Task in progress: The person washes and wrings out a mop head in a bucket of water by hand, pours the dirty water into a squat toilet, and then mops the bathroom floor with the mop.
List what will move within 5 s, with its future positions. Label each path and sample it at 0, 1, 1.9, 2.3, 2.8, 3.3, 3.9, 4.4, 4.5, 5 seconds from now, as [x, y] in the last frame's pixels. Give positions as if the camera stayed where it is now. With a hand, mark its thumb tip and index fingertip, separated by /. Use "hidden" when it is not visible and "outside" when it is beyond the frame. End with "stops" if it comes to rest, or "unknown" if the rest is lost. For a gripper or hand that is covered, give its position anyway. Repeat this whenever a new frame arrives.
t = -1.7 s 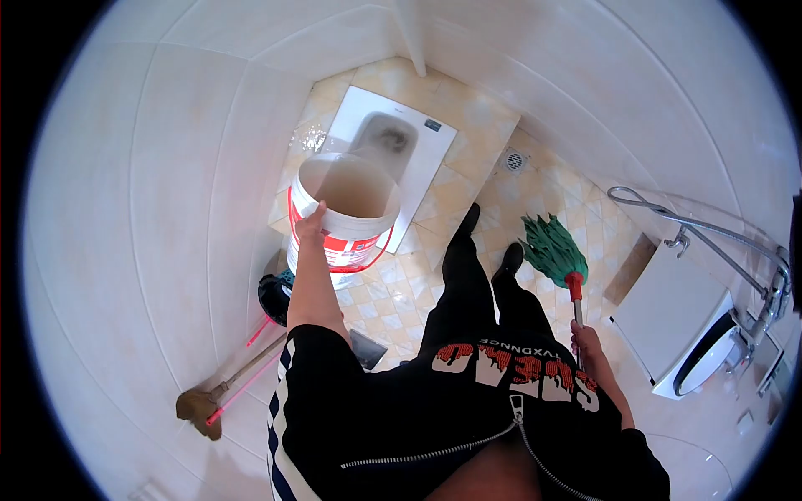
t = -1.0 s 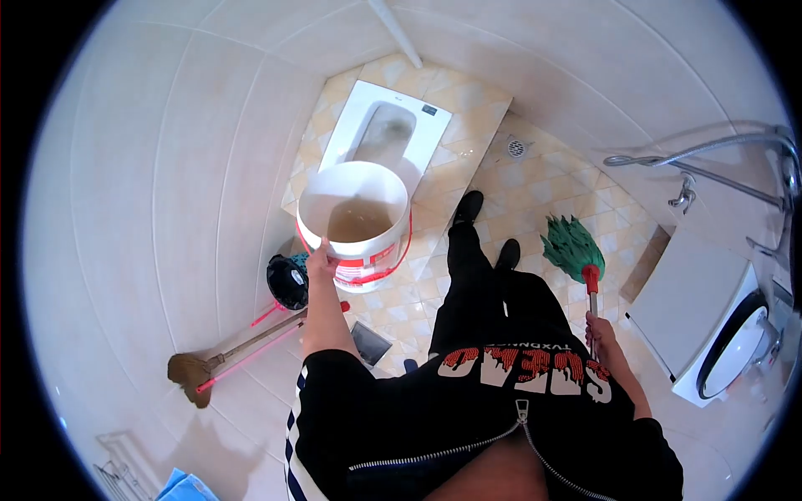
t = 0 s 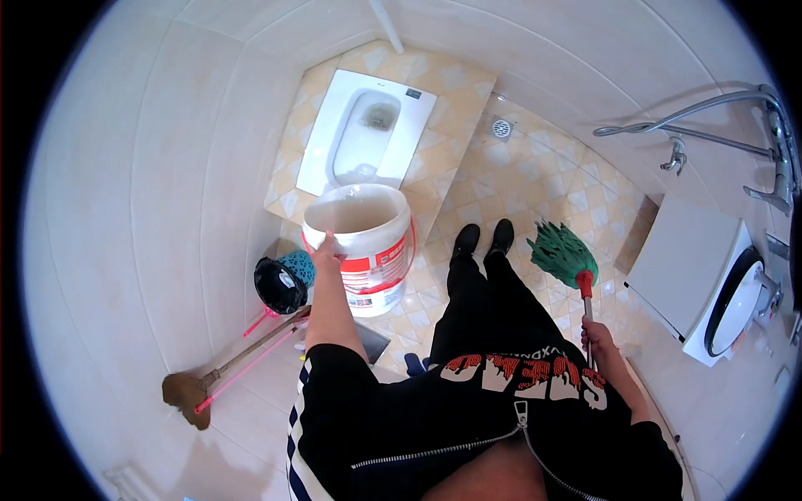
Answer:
white plastic bucket with red handle: [360, 248] [340, 220] [334, 213] [336, 217] [345, 205] [325, 181] [313, 211] [493, 186] [526, 191] [594, 198]
green mop with metal handle: [584, 278] [571, 290] [567, 289] [565, 291] [562, 290] [558, 293] [559, 310] [574, 321] [577, 323] [585, 328]
left hand: [330, 230]/[327, 236] [318, 187]/[313, 194] [305, 184]/[299, 198] [309, 176]/[305, 193] [323, 149]/[314, 158] [375, 172]/[352, 166] [341, 196]/[315, 192] [447, 200]/[429, 203] [479, 213]/[465, 210] [564, 206]/[558, 204]
right hand: [584, 315]/[584, 328] [569, 327]/[568, 339] [566, 326]/[564, 338] [565, 327]/[564, 339] [561, 326]/[560, 337] [557, 327]/[556, 338] [551, 342]/[547, 351] [563, 348]/[557, 357] [568, 349]/[562, 359] [573, 356]/[566, 363]

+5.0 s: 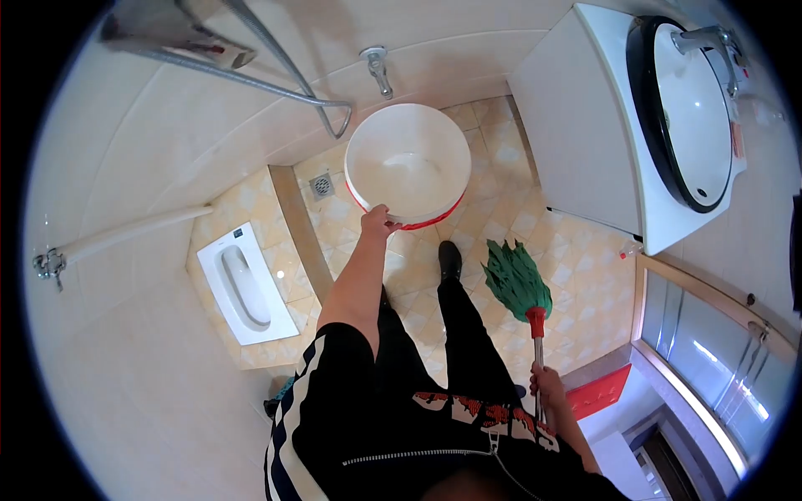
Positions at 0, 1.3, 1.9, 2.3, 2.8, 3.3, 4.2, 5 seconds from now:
white plastic bucket with red handle: [407, 167] [407, 146] [407, 146] [407, 146] [407, 146] [399, 153] [295, 252] [270, 429]
green mop with metal handle: [535, 314] [517, 305] [515, 312] [514, 312] [512, 309] [508, 311] [495, 322] [502, 325]
small chrome tap lever: [378, 73] [361, 70] [359, 70] [359, 71] [394, 28] stops
left hand: [387, 208]/[386, 209] [384, 68]/[391, 85] [380, 58]/[396, 70] [382, 62]/[394, 76] [367, 94]/[357, 107] [388, 193]/[386, 201] [279, 299]/[272, 294] [239, 417]/[236, 419]
right hand: [535, 362]/[533, 375] [518, 351]/[516, 360] [517, 355]/[515, 365] [515, 356]/[513, 366] [513, 353]/[511, 363] [510, 354]/[508, 364] [504, 363]/[505, 374] [522, 356]/[526, 364]

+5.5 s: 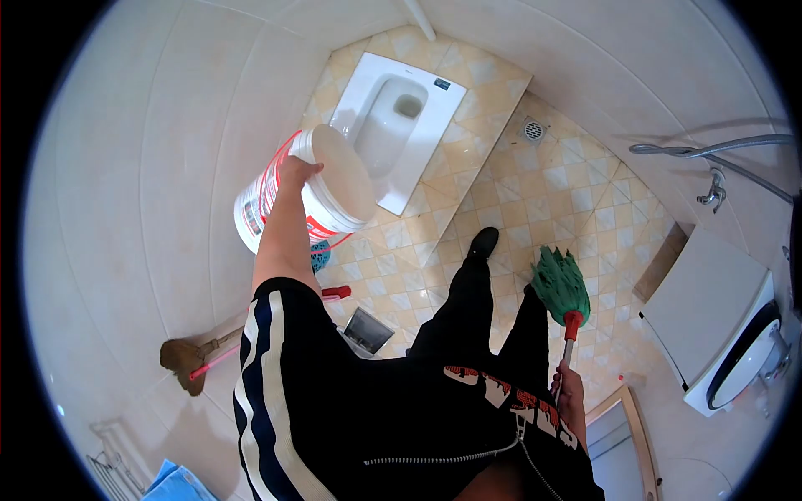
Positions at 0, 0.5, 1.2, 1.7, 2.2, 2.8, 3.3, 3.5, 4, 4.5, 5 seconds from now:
white plastic bucket with red handle: [307, 192] [267, 161] [459, 135] [618, 145] [615, 123] [620, 138] stops
green mop with metal handle: [573, 321] [576, 320] [584, 327] [586, 340] [573, 338] [535, 337] [531, 329] [524, 331] [534, 350] [540, 345] [531, 311]
left hand: [322, 168]/[301, 170] [330, 145]/[309, 137] [412, 134]/[397, 129] [577, 141]/[575, 142] [593, 134]/[586, 135] [557, 149]/[558, 148] [567, 157]/[561, 148] [626, 212]/[623, 197] [688, 334]/[691, 318] [669, 395]/[672, 387] [640, 405]/[643, 400]
right hand: [565, 360]/[558, 371] [565, 363]/[558, 373] [560, 362]/[552, 371] [551, 363]/[538, 368] [544, 349]/[531, 357] [515, 335]/[505, 339] [519, 320]/[510, 323] [517, 321]/[509, 321] [535, 341]/[530, 330] [551, 339]/[551, 326] [548, 298]/[551, 296]

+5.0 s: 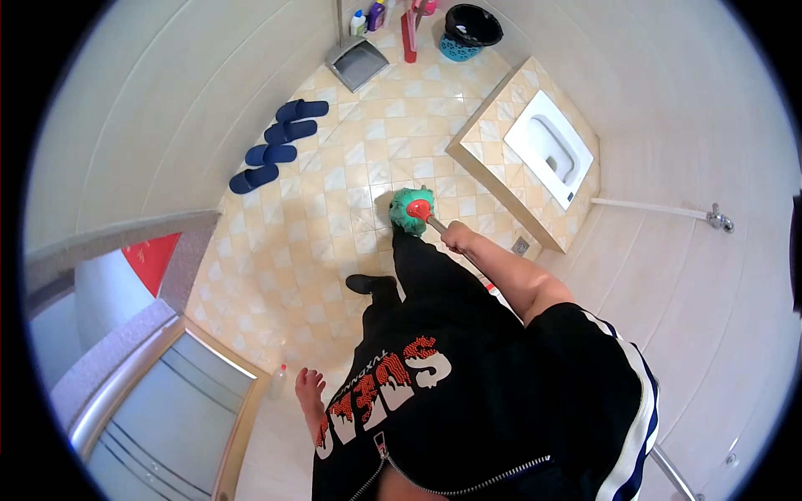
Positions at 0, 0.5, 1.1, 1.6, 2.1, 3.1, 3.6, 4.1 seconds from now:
green mop with metal handle: [425, 213] [479, 198] [546, 224] [552, 159] [627, 187] [593, 153] [563, 264] [568, 301]
left hand: [313, 370]/[308, 366] [464, 215]/[482, 187] [469, 164]/[472, 162] [578, 133]/[578, 133] [608, 194]/[610, 192] [580, 163]/[574, 157] [525, 292]/[528, 292] [529, 326]/[531, 326]
right hand: [443, 238]/[446, 242] [486, 214]/[482, 211] [643, 359]/[651, 342] [451, 470]/[460, 471] [633, 256]/[639, 249] [620, 258]/[624, 242] [539, 437]/[548, 430] [539, 459]/[549, 463]

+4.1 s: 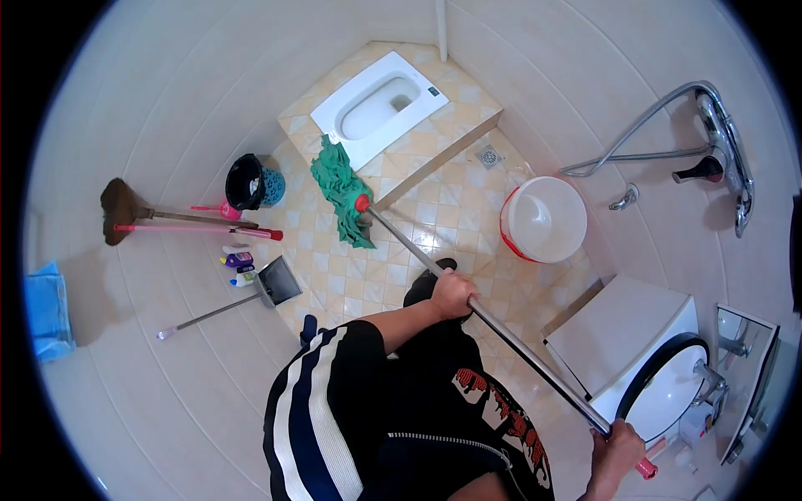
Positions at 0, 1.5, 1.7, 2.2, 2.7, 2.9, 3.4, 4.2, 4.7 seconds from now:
green mop with metal handle: [432, 267] [499, 155] [479, 129] [486, 165] [528, 203] [541, 233] [524, 255] [550, 177] [501, 231]
left hand: [470, 302]/[470, 301] [508, 232]/[511, 233] [490, 185]/[492, 184] [485, 170]/[482, 165] [529, 253]/[529, 250] [538, 281]/[539, 277] [521, 266]/[523, 263] [554, 196]/[549, 193] [487, 235]/[481, 231]
right hand: [597, 437]/[613, 438] [510, 407]/[516, 419] [504, 361]/[511, 376] [511, 315]/[513, 325] [530, 418]/[528, 420] [540, 454]/[549, 449] [578, 432]/[585, 402] [671, 252]/[679, 224] [658, 278]/[668, 275]

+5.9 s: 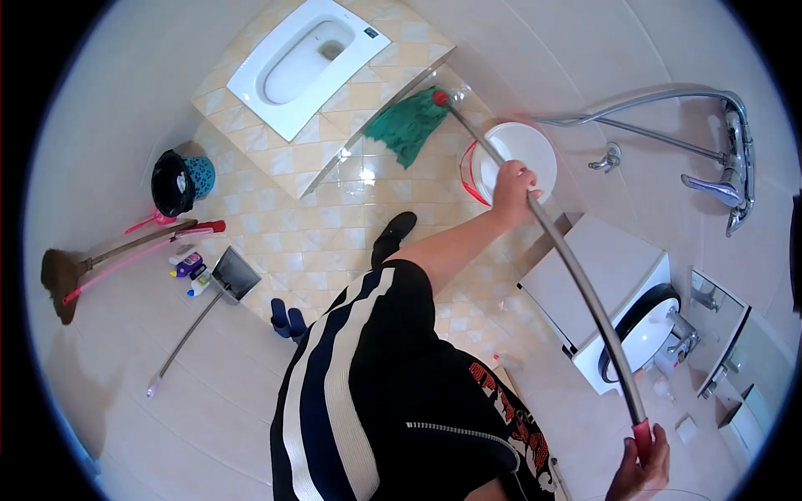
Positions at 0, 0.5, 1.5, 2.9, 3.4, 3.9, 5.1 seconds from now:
green mop with metal handle: [543, 217] [497, 248] [414, 300] [545, 392] [528, 383] [492, 361] [453, 451]

